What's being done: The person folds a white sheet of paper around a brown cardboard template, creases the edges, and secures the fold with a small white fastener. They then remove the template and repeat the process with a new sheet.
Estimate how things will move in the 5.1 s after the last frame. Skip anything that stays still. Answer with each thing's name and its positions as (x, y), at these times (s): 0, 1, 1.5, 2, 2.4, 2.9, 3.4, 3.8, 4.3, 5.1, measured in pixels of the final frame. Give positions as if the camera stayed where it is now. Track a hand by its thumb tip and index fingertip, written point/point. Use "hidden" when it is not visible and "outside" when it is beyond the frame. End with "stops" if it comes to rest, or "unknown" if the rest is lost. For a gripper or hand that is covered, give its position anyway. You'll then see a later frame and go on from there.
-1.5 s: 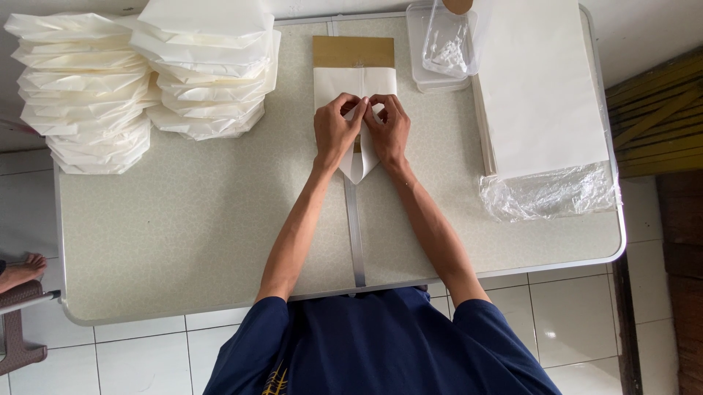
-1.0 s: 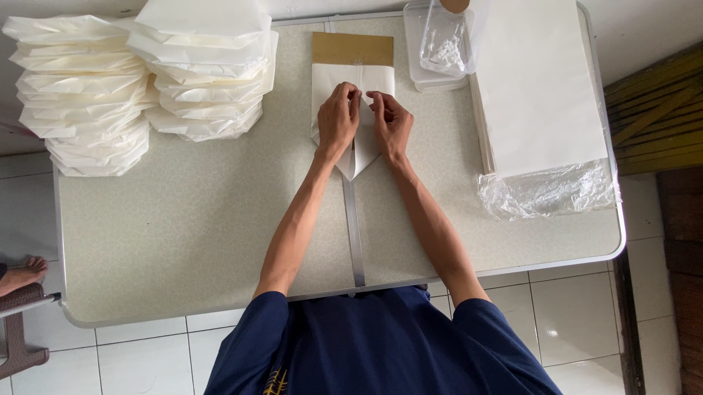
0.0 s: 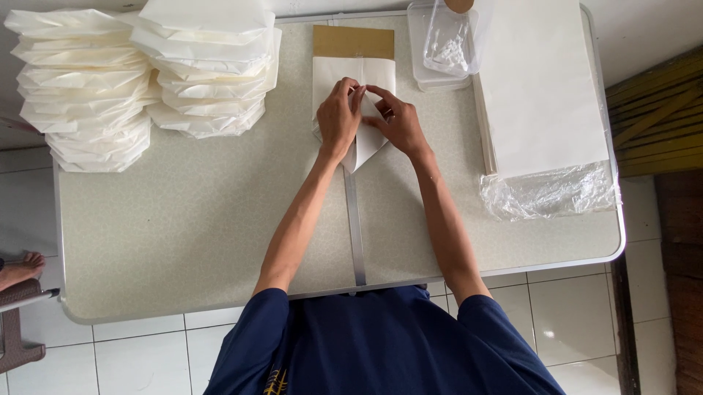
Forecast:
brown cardboard template: (354, 43) (350, 38) (355, 34) (361, 34) (361, 32) (361, 32) (359, 33) (362, 31) (359, 33) (348, 40)
left hand: (363, 86)/(359, 89) (316, 110)/(312, 122) (358, 137)/(354, 125) (363, 158)/(359, 120) (367, 148)/(360, 121) (372, 153)/(359, 121) (373, 156)/(359, 120) (368, 130)/(362, 112) (370, 128)/(366, 108) (373, 133)/(366, 112)
right hand: (361, 122)/(367, 88) (368, 110)/(378, 79) (376, 102)/(383, 80) (378, 105)/(386, 79) (377, 104)/(383, 79) (377, 105)/(385, 80) (375, 103)/(370, 80) (376, 103)/(368, 81) (385, 97)/(387, 68) (436, 81)/(450, 65)

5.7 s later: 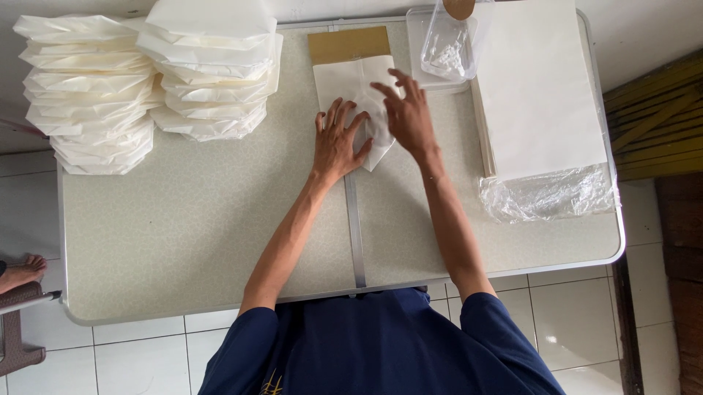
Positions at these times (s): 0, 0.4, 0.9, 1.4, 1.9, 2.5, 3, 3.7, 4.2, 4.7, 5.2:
white folded paper bag: (359, 105) (358, 107) (358, 107) (358, 109) (359, 109) (358, 110) (359, 108) (359, 109) (356, 103) (362, 94) (356, 87)
brown cardboard template: (349, 45) (349, 46) (350, 47) (349, 48) (351, 48) (354, 50) (355, 48) (356, 50) (345, 45) (363, 35) (347, 31)
left hand: (372, 137)/(366, 114) (372, 141)/(368, 118) (371, 133)/(367, 118) (352, 124)/(347, 109) (349, 124)/(351, 121) (344, 128)/(349, 126) (348, 123)/(344, 102) (365, 138)/(364, 132) (363, 141)/(365, 125) (354, 123)/(365, 108) (353, 118)/(360, 98)
right hand: (386, 99)/(373, 83) (380, 107)/(364, 98) (385, 109)/(362, 96) (378, 114)/(380, 84) (375, 125)/(375, 92) (376, 132)/(366, 107) (364, 140)/(363, 96) (376, 125)/(385, 82) (382, 115)/(376, 93) (372, 125)/(372, 109) (365, 165)/(363, 148)

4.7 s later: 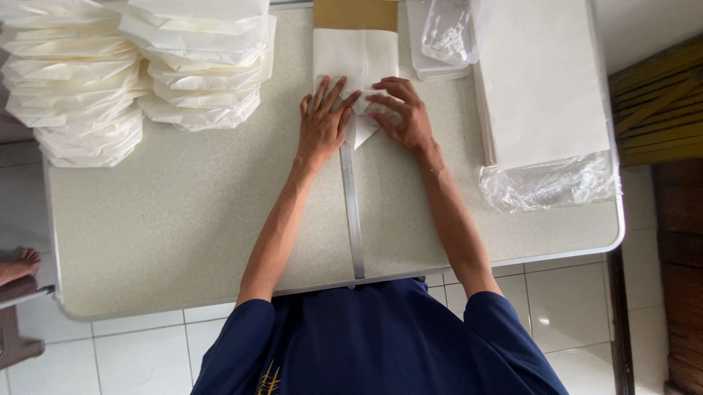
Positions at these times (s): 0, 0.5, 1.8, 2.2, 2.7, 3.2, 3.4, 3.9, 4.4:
brown cardboard template: (356, 14) (339, 10) (341, 12) (339, 13) (345, 13) stops
left hand: (348, 110)/(359, 94) (346, 105)/(354, 83) (347, 107)/(356, 84) (348, 106)/(354, 84) (364, 130)/(364, 96) (366, 165)/(364, 117) (364, 144)/(365, 119) (358, 125)/(360, 112) (345, 143)/(361, 112)
right hand: (366, 112)/(366, 95) (360, 154)/(357, 136) (361, 140)/(348, 138) (360, 120)/(355, 99) (361, 132)/(356, 105) (373, 122)/(367, 96) (362, 139)/(364, 98) (363, 132)/(354, 116) (357, 138)/(347, 130)

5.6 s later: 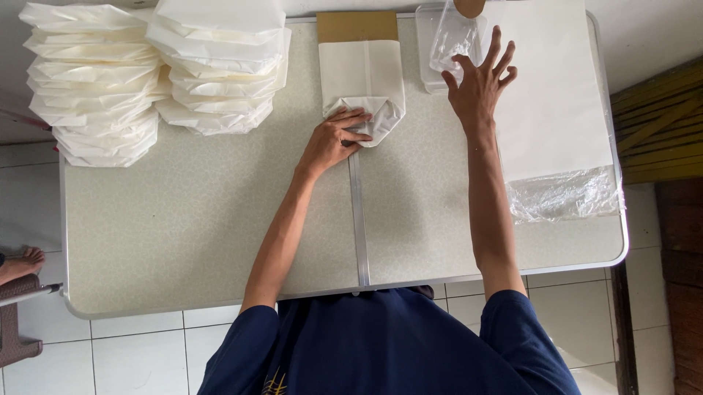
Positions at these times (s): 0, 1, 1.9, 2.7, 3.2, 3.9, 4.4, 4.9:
left hand: (363, 144)/(372, 138) (363, 145)/(369, 142) (363, 144)/(370, 142) (364, 145)/(373, 130) (358, 144)/(356, 130) (363, 132)/(362, 119) (364, 124)/(360, 115) (366, 121)/(352, 103)
right hand: (445, 73)/(454, 62) (364, 145)/(364, 140) (365, 145)/(369, 134) (366, 148)/(370, 122) (374, 140)/(371, 113) (382, 129)/(378, 104) (372, 127)/(374, 102) (370, 123)/(382, 96)

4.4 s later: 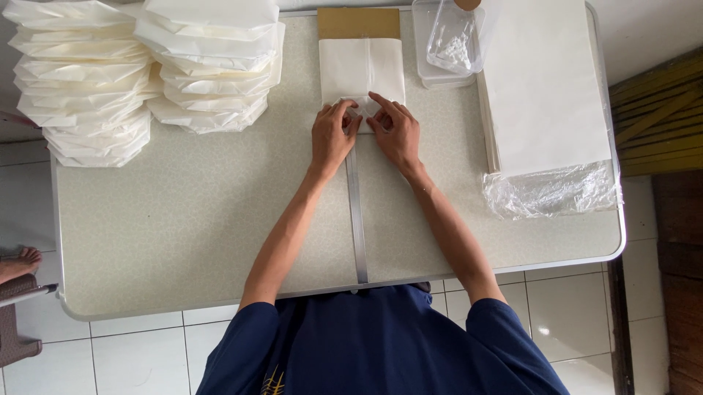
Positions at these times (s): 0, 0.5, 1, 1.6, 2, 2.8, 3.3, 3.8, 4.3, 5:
left hand: (361, 117)/(357, 108) (363, 114)/(349, 96) (351, 110)/(349, 93) (358, 112)/(349, 95) (359, 112)/(350, 94) (358, 113)/(350, 94) (357, 113)/(350, 94) (354, 111)/(348, 93) (362, 120)/(355, 112) (363, 125)/(342, 99)
right hand: (369, 121)/(371, 94) (367, 116)/(379, 88) (368, 112)/(382, 76) (368, 129)/(367, 108) (365, 130)/(367, 114) (364, 127)/(368, 107) (365, 128)/(369, 111) (374, 125)/(394, 83) (388, 118)/(388, 89) (382, 127)/(390, 95)

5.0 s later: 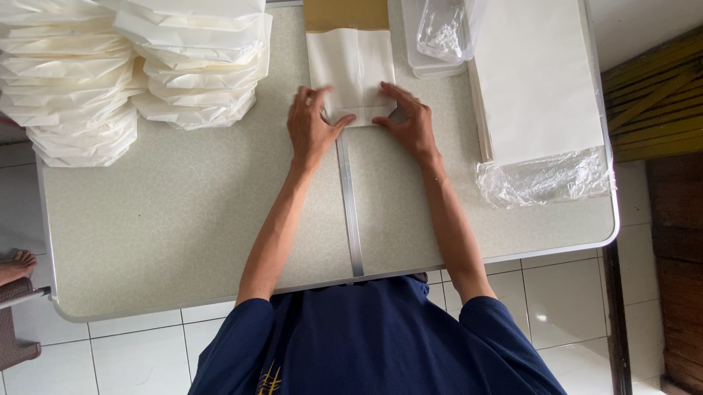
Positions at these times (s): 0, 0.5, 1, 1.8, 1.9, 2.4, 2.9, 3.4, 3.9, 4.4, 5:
white folded paper bag: (353, 78) (347, 75) (353, 52) (355, 62) (354, 65) (358, 65) (358, 62) (354, 62) (363, 57) stops
brown cardboard template: (346, 14) (335, 6) (342, 4) outside (353, 2) (363, 3) outside outside hidden hidden hidden
left hand: (355, 116)/(332, 91) (348, 117)/(314, 103) (314, 88)/(318, 98) (343, 111)/(312, 76) (355, 118)/(304, 71) (318, 102)/(324, 101) (332, 106)/(326, 98) (312, 97)/(327, 103) (344, 109)/(330, 97) (334, 103)/(335, 100) (303, 95)/(322, 96)
right hand: (374, 118)/(381, 85) (373, 119)/(410, 66) (376, 94)/(420, 52) (397, 90)/(400, 68) (393, 93)/(398, 71) (395, 96)/(405, 71) (395, 93)/(408, 64) (393, 93)/(402, 65) (400, 90)/(407, 67) stops

